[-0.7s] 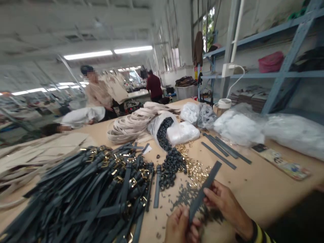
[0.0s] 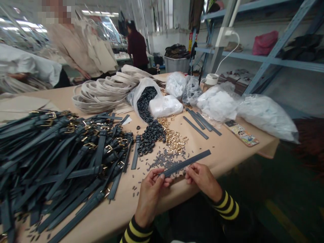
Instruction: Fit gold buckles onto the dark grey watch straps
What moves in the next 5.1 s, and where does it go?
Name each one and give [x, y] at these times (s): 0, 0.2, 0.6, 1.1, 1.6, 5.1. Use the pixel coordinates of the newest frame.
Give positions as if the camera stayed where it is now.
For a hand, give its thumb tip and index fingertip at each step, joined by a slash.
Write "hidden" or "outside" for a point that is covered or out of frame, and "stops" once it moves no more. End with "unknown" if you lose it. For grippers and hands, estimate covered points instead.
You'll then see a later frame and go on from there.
dark grey watch strap: [183, 164] [179, 170] [173, 180] [171, 182] [172, 176] hidden
left hand: [166, 174]/[162, 170] [168, 174]/[165, 171] [166, 173]/[168, 184] [167, 172]/[168, 186] [172, 180]/[174, 179] [111, 22]/[135, 44]
right hand: [186, 167]/[187, 173] [183, 177]/[181, 171] [179, 182]/[179, 190] [174, 185]/[174, 188] [172, 181]/[172, 183] unknown

